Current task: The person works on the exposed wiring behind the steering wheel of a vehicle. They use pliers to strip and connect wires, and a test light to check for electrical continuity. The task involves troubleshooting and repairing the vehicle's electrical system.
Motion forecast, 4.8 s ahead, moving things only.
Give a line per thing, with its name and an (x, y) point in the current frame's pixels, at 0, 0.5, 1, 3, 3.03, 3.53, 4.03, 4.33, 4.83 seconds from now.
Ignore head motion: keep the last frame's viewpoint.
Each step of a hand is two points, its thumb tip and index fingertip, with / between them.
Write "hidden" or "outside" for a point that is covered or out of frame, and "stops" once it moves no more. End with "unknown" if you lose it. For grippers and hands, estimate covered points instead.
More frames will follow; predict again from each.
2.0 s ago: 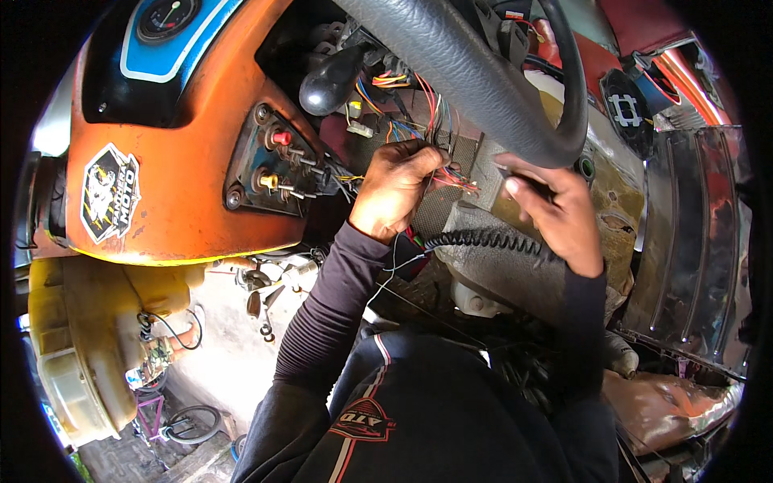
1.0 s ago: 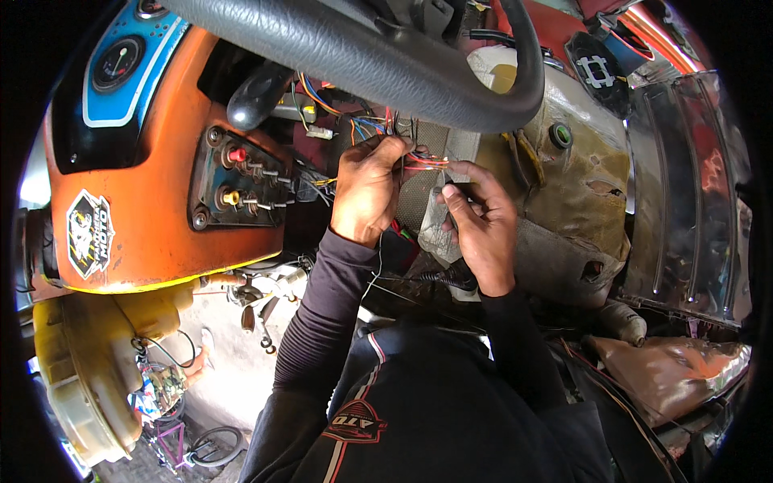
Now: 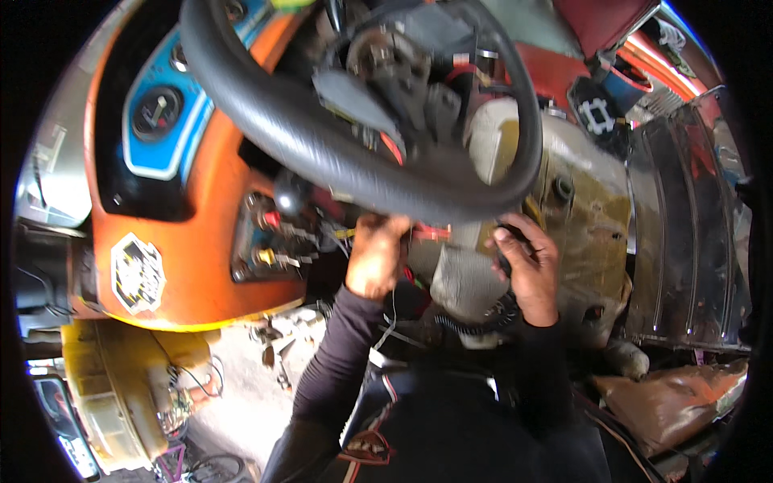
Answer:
black test light with coiled cord: (508, 250) hidden hidden (480, 240) (480, 238) (470, 235) (481, 247) (471, 257) (457, 267)
multicolored dashboard wire bundle: (423, 229) (351, 191) (337, 210) (414, 235) (414, 234) (413, 230) stops
thin pale jumper wire: (393, 308) (385, 313) hidden (381, 301) (380, 300) (377, 301) (380, 300) (386, 290) (391, 289)
black control stalk: hidden (335, 38) (330, 16) hidden hidden hidden hidden hidden hidden
left hand: (407, 210)/(413, 196) (379, 223)/(392, 217) (388, 241)/(395, 234) (398, 214)/(410, 217) (398, 214)/(410, 217) (400, 210)/(410, 217) (397, 206)/(407, 212) (394, 209)/(398, 199) (397, 208)/(401, 201)
right hand: (499, 227)/(494, 213) (413, 53)/(408, 57) (326, 19)/(325, 22) (454, 243)/(441, 223) (456, 242)/(443, 221) (456, 242)/(432, 213) (458, 251)/(455, 224) (443, 253)/(448, 234) (432, 264)/(440, 241)

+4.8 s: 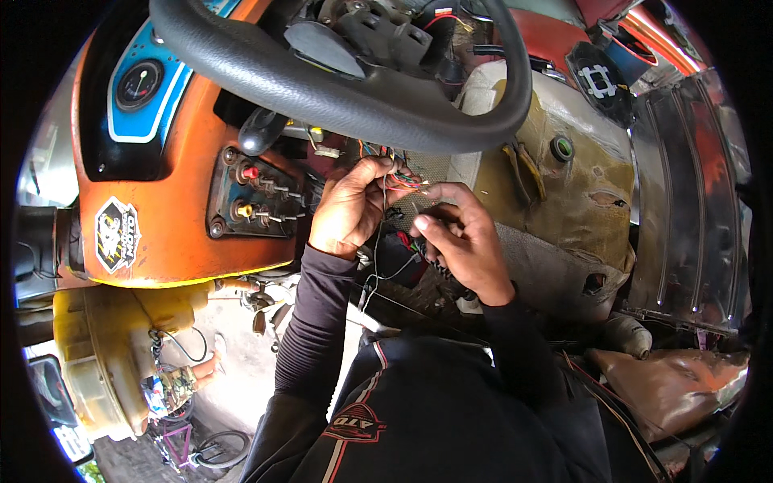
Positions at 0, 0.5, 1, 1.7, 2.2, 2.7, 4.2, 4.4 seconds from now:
black test light with coiled cord: (448, 225) (451, 219) (455, 215) (490, 225) (485, 201) (484, 192) (460, 171) (464, 172)
multicolored dashboard wire bundle: (403, 180) (403, 182) (405, 184) (405, 183) (414, 187) (413, 183) (418, 185) (422, 184)
thin pale jumper wire: (377, 248) (376, 248) (374, 253) (375, 252) (387, 247) (376, 247) (408, 180) (415, 181)
left hand: (383, 162)/(387, 155) (384, 163)/(388, 155) (383, 160)/(394, 165) (383, 164)/(393, 155) (388, 165)/(394, 148) (394, 169)/(403, 166) (414, 186)/(416, 183) (409, 182)/(416, 181)
right hand: (421, 220)/(429, 197) (433, 202)/(440, 188) (435, 208)/(436, 184) (465, 202)/(462, 179) (460, 147)/(451, 152) (435, 150)/(425, 129) (417, 165)/(426, 160) (423, 161)/(430, 161)

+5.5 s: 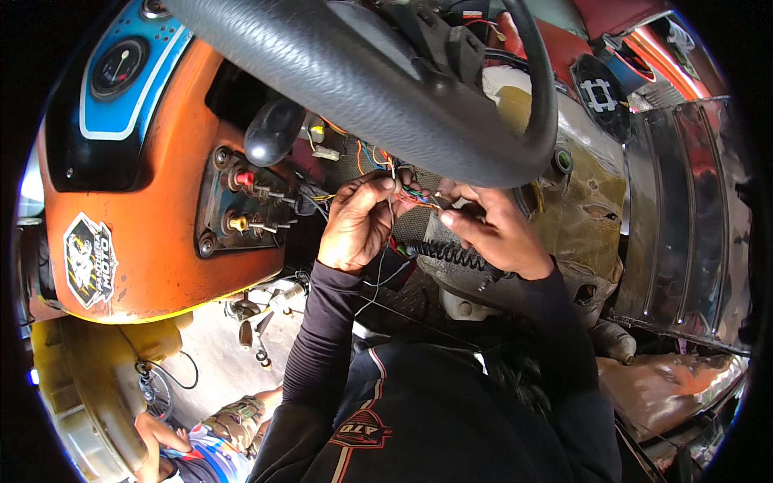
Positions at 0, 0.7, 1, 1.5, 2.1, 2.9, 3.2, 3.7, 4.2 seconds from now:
black test light with coiled cord: (473, 211) (472, 213) (473, 214) (473, 215) (476, 234) (473, 236) (467, 229) (472, 230) (475, 221)
right hand: (449, 217)/(448, 182) (448, 217)/(436, 185) (451, 221)/(435, 189) (454, 224)/(437, 186) (457, 240)/(449, 201) (444, 235)/(440, 202) (441, 228)/(443, 201) (446, 229)/(450, 201) (446, 219)/(442, 189)

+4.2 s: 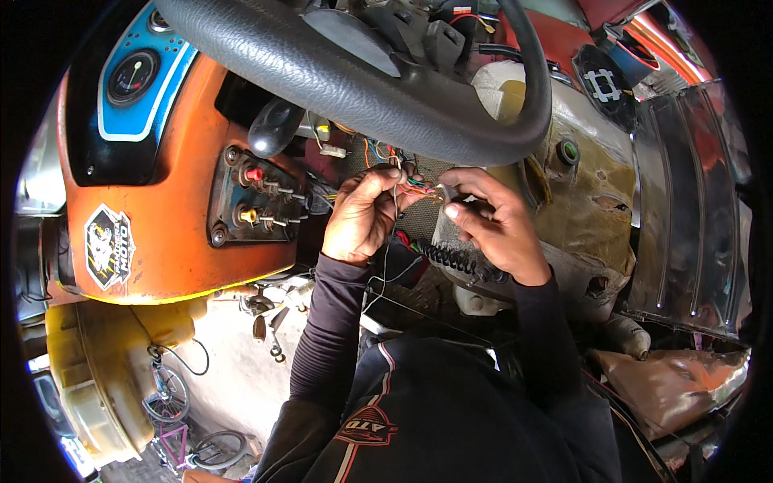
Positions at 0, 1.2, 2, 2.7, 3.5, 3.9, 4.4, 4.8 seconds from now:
black test light with coiled cord: (478, 211) (493, 227) (507, 199) (490, 203) (490, 170) (503, 172) (534, 169) (530, 186)
multicolored dashboard wire bundle: (413, 187) (425, 182) (423, 183) (424, 181) (426, 176) (421, 179) (418, 188) (425, 183)
thin pale jumper wire: (386, 254) (386, 259) (383, 261) (385, 261) (381, 262) (382, 265) (387, 261) (404, 259)
left hand: (387, 171)/(400, 170) (399, 168)/(412, 164) (402, 170)/(413, 169) (405, 165)/(418, 162) (414, 172)/(424, 173) (408, 164)/(420, 165) (412, 174)/(416, 164) (426, 165)/(429, 151)
right hand: (449, 210)/(445, 181) (462, 211)/(468, 203) (510, 165)/(512, 157) (456, 164)/(453, 140) (447, 153)/(429, 134) (464, 145)/(446, 133) (524, 129)/(516, 122) (522, 150)/(515, 147)

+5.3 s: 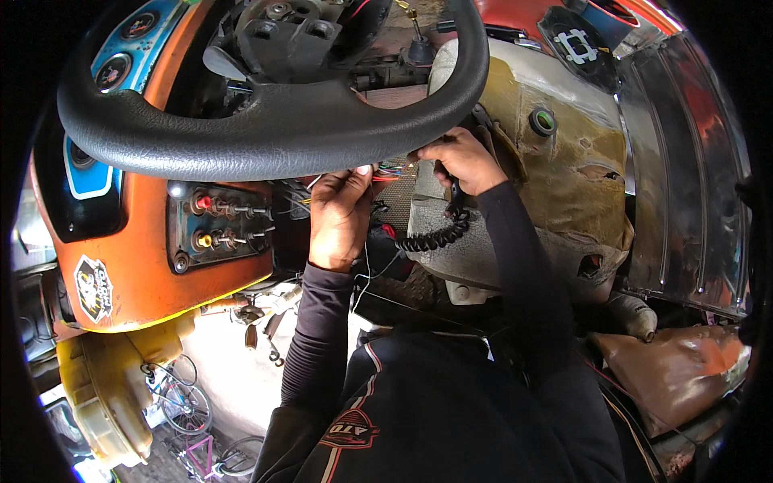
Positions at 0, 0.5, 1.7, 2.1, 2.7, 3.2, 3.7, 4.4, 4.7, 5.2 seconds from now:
black test light with coiled cord: (455, 187) (437, 181) (476, 155) (471, 152) (467, 148) (477, 141) (473, 141) (477, 127) (469, 132) (466, 138)
multicolored dashboard wire bundle: (386, 171) (385, 176) (348, 158) (349, 140) (299, 167) (357, 180) (385, 176) (372, 173) stops
left hand: (362, 165)/(375, 159) (360, 168)/(369, 158) (365, 192)/(371, 193) (326, 161)/(322, 163) (314, 216)/(297, 207) (329, 193)/(314, 199) (376, 130)/(370, 115) (375, 103)/(387, 112) (396, 111)/(400, 110) (389, 98)/(400, 104)
right hand: (423, 152)/(415, 143) (399, 154)/(397, 151) (441, 125)/(437, 119) (439, 110)/(431, 108) (436, 96)/(432, 96) (453, 91)/(444, 84) (467, 81)/(451, 79) (464, 81)/(447, 83) (455, 86)/(445, 89) (447, 89)/(433, 90)

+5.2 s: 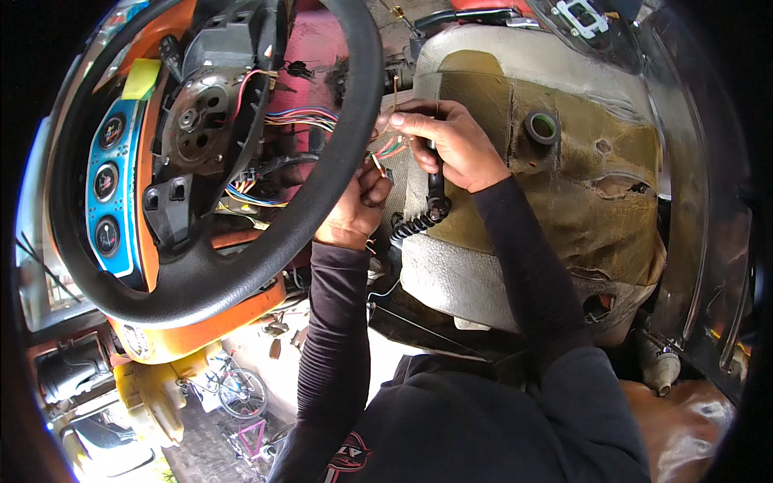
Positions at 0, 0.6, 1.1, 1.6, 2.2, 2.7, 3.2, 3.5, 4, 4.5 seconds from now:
black test light with coiled cord: (435, 169) (406, 198) (407, 194) (404, 180) (402, 175) (409, 176) (408, 176) (407, 179) stops
red, white and blue switch wire bundle: (324, 120) (363, 130) (361, 123) (325, 106) (337, 111) (342, 107) (338, 113) (337, 113) (380, 123) (369, 121)
left hand: (353, 134)/(366, 138) (343, 129)/(354, 126) (351, 129)/(371, 135) (299, 200)/(322, 187) (330, 219)/(340, 213) (352, 295)/(354, 290) (290, 245)/(289, 239) (352, 290)/(357, 276) (344, 118)/(348, 111) (379, 96)/(379, 89)
right hand: (401, 117)/(391, 119) (383, 149)/(382, 140) (374, 149)/(374, 140) (383, 126)/(386, 128) (388, 124)/(387, 122) (394, 127)/(393, 125) (392, 129)/(391, 128) (388, 133)/(388, 130) (376, 142)/(375, 138) (376, 144)/(374, 140)

